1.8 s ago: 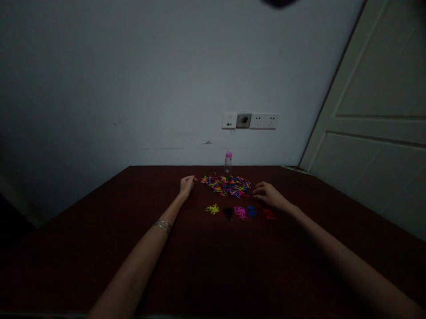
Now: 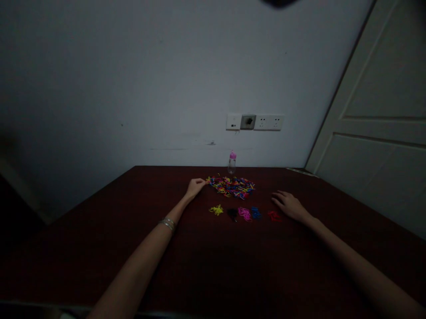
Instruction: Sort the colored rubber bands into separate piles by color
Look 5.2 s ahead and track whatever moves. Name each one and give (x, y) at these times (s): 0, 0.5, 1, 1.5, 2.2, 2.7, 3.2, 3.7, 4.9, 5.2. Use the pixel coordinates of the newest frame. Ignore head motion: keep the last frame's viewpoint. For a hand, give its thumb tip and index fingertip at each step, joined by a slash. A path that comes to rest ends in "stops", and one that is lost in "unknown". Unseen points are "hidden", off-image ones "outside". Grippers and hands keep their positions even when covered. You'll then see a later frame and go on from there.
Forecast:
pink rubber band: hidden hidden hidden hidden hidden hidden hidden (244, 198) (250, 205) hidden
left hand: (206, 182)/(207, 185) (211, 191)/(212, 188) (213, 190)/(215, 191) (220, 195)/(222, 197) (222, 193)/(225, 194) (198, 183)/(200, 182) (199, 185)/(202, 184) stops
right hand: (273, 199)/(271, 195) (274, 199)/(272, 195) (274, 199)/(272, 195) (274, 199)/(272, 195) (275, 199)/(272, 195) (274, 199)/(272, 195) (266, 198)/(262, 195) (245, 199)/(243, 198) (251, 204)/(250, 203) (269, 196)/(269, 191)

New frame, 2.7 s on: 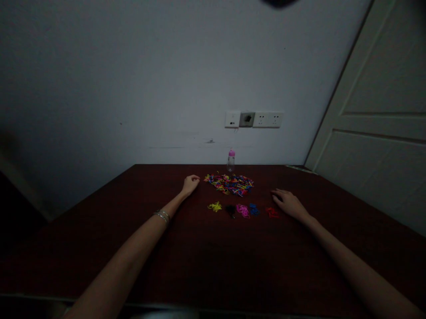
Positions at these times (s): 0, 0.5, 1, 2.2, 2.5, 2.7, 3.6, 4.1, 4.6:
pink rubber band: hidden hidden (242, 196) (248, 202) hidden hidden hidden hidden hidden
left hand: (197, 181)/(200, 180) (199, 183)/(201, 182) (199, 184)/(201, 182) (199, 183)/(201, 183) (199, 183)/(201, 183) (199, 182)/(202, 183) (227, 193)/(227, 194) (226, 193)/(224, 195) (226, 191)/(228, 191)
right hand: (273, 196)/(271, 192) (264, 195)/(261, 193) (243, 196)/(242, 195) (250, 200)/(248, 200) (268, 193)/(268, 188) (270, 195)/(269, 190) unknown

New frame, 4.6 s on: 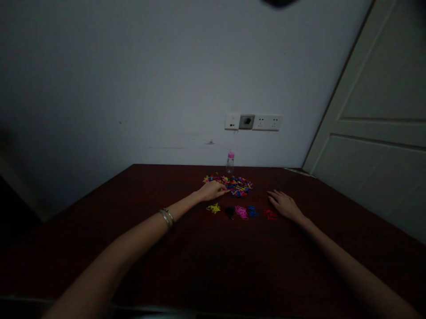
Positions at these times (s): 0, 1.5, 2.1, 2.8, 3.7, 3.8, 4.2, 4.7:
red rubber band: hidden hidden hidden hidden (245, 191) (247, 192) (257, 194) (270, 208)
left hand: (225, 192)/(227, 193) (179, 175)/(182, 174) (182, 175)/(183, 175) (184, 177)/(186, 175) stops
right hand: (269, 198)/(268, 193) (270, 197)/(268, 192) (269, 196)/(266, 195) (246, 196)/(244, 194) (246, 193)/(246, 193) (248, 192)/(247, 193) (258, 192)/(258, 195) (272, 207)/(271, 208)

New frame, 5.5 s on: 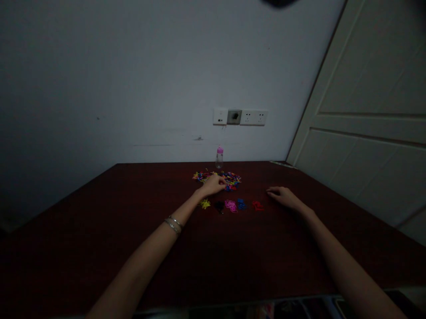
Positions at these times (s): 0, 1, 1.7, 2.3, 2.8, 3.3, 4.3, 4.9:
red rubber band: hidden (235, 188) (257, 204) hidden hidden hidden hidden hidden
left hand: (225, 186)/(227, 186) (235, 186)/(235, 187) (254, 204)/(258, 204) (190, 174)/(191, 172) (183, 177)/(185, 175) stops
right hand: (269, 193)/(265, 192) (269, 194)/(264, 192) (268, 195)/(263, 192) (268, 194)/(263, 191) (255, 190)/(251, 189) (239, 188)/(239, 189) (237, 186)/(237, 188) (240, 184)/(239, 185)

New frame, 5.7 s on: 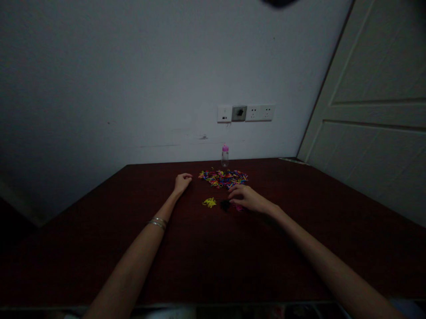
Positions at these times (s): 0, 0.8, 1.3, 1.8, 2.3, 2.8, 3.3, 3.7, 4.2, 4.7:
red rubber band: hidden hidden hidden (215, 184) (224, 185) (260, 200) hidden hidden hidden hidden
left hand: (190, 179)/(192, 177) (211, 186)/(213, 185) (211, 187)/(212, 186) (212, 184)/(213, 185) (221, 185)/(223, 186) (258, 202)/(260, 201) (211, 172)/(212, 174) (195, 172)/(195, 176) stops
right hand: (231, 201)/(228, 201) (256, 185)/(252, 186) (256, 187)/(252, 188) (257, 188)/(253, 188) (257, 187)/(253, 188) (264, 185)/(261, 186) (261, 189)/(257, 188) (256, 189)/(251, 189) (245, 186)/(241, 185) (246, 185)/(246, 186)

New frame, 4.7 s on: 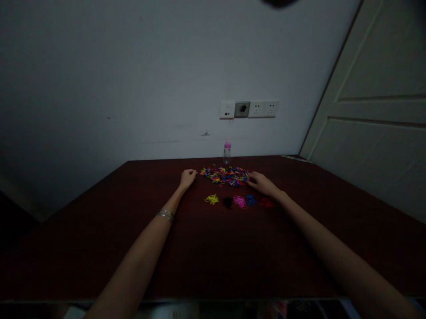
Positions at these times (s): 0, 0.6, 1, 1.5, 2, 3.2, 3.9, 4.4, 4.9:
blue rubber band: (247, 182) (252, 194) hidden hidden hidden hidden hidden hidden hidden
yellow rubber band: hidden hidden hidden hidden (220, 184) (247, 177) (245, 178) stops
left hand: (196, 171)/(198, 174) (195, 171)/(197, 174) (200, 171)/(201, 175) (223, 186)/(222, 180) (221, 184)/(221, 181) (244, 179)/(247, 174) (244, 180)/(247, 176) (246, 182)/(249, 178) (244, 182)/(246, 176)
right hand: (248, 182)/(248, 183) (254, 192)/(254, 193) (255, 189)/(255, 191) (256, 188)/(257, 190) (257, 188)/(257, 190) (254, 174)/(250, 174) (250, 176)/(246, 177) (247, 179)/(245, 180) (249, 180)/(247, 181)

